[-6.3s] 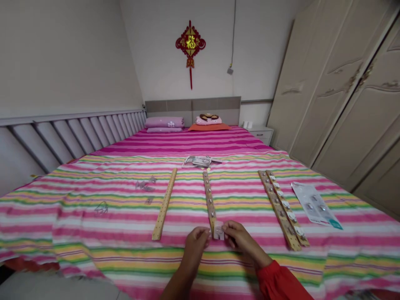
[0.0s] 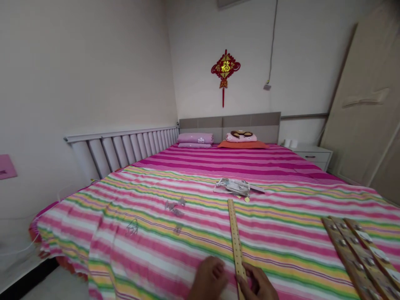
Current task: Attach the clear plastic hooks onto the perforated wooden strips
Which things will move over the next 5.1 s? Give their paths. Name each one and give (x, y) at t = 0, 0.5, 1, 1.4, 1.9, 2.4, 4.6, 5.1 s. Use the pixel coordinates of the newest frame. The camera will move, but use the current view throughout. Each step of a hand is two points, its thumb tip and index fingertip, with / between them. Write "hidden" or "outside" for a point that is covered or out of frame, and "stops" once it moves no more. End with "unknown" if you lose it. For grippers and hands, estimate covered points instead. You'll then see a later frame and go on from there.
light perforated wooden strip: (236, 243) (235, 242) (235, 240) (234, 234) stops
clear plastic hook: (177, 228) (177, 229) (216, 242) (237, 246) (239, 240) (234, 221) (231, 203) (231, 203)
left hand: (225, 272)/(224, 270) (179, 227)/(177, 232) (214, 239)/(211, 239) (233, 245)/(231, 248) (241, 248)/(239, 255) (235, 217)/(231, 220) (217, 206)/(217, 208) (172, 205)/(170, 208)

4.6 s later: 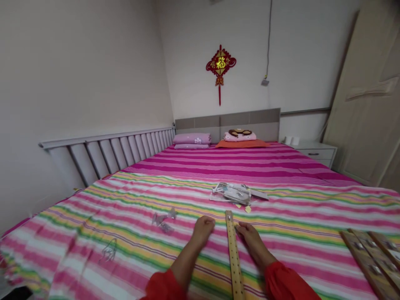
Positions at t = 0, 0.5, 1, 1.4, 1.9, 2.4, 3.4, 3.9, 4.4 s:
light perforated wooden strip: (233, 251) (233, 251) (233, 251) (234, 264) (235, 259) stops
clear plastic hook: (159, 219) (156, 220) (156, 217) (199, 235) (242, 285) (235, 272) (243, 291) outside (245, 292)
left hand: (213, 219)/(213, 222) (160, 219)/(157, 223) (153, 219)/(152, 221) (195, 244)/(194, 241) (230, 278)/(230, 287) (230, 276)/(230, 285) outside outside (240, 282)/(241, 284)

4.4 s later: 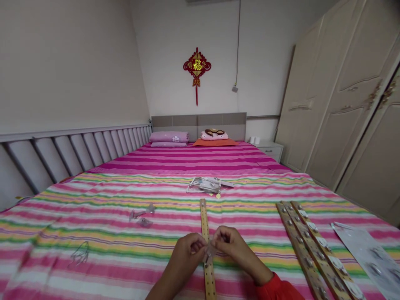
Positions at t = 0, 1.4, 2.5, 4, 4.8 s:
clear plastic hook: (209, 251) (205, 211) (204, 215) stops
left hand: (207, 247)/(208, 248) (202, 214)/(200, 217) (202, 212)/(199, 215) (147, 229)/(149, 231) (140, 221)/(143, 220)
right hand: (212, 240)/(216, 242) (208, 213)/(209, 215) (207, 219)/(209, 216) (209, 226)/(211, 227) (210, 226)/(211, 227)

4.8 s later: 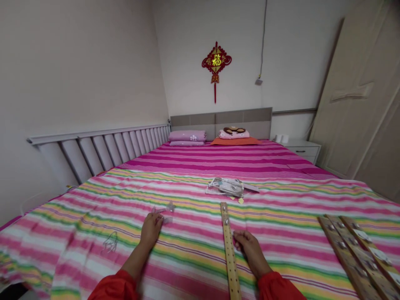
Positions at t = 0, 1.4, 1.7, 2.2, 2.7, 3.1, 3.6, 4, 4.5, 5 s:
clear plastic hook: (165, 219) (205, 254) (209, 252) (207, 250) (216, 246) (224, 247) (228, 248) (232, 249) (234, 263) (234, 268)
clear plastic hook: hidden hidden hidden (199, 254) (200, 269) (182, 247) (191, 249) (188, 251) (183, 256) (183, 256)
left hand: (161, 217)/(163, 217) (198, 250)/(197, 246) (200, 260)/(200, 247) (195, 250)/(196, 242) (200, 278)/(201, 246) (190, 245)/(186, 234) (191, 244)/(192, 246) (206, 249)/(206, 249) (218, 250)/(219, 251) (230, 274)/(225, 266)
right hand: (233, 232)/(235, 234) (215, 250)/(208, 251) (219, 248)/(214, 248) (219, 252)/(213, 250) (223, 246)/(220, 249) (231, 249)/(232, 251) (236, 253)/(236, 254) (243, 257)/(238, 254) (249, 263)/(240, 264) (245, 261)/(238, 261)

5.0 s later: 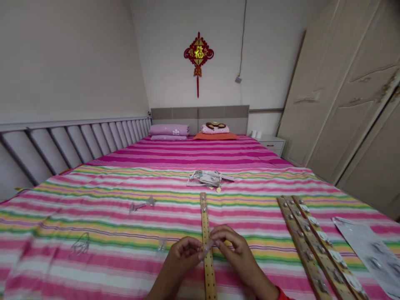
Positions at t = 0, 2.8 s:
clear plastic hook: (208, 247) (205, 225)
left hand: (204, 252)/(200, 247) (201, 216)/(197, 218)

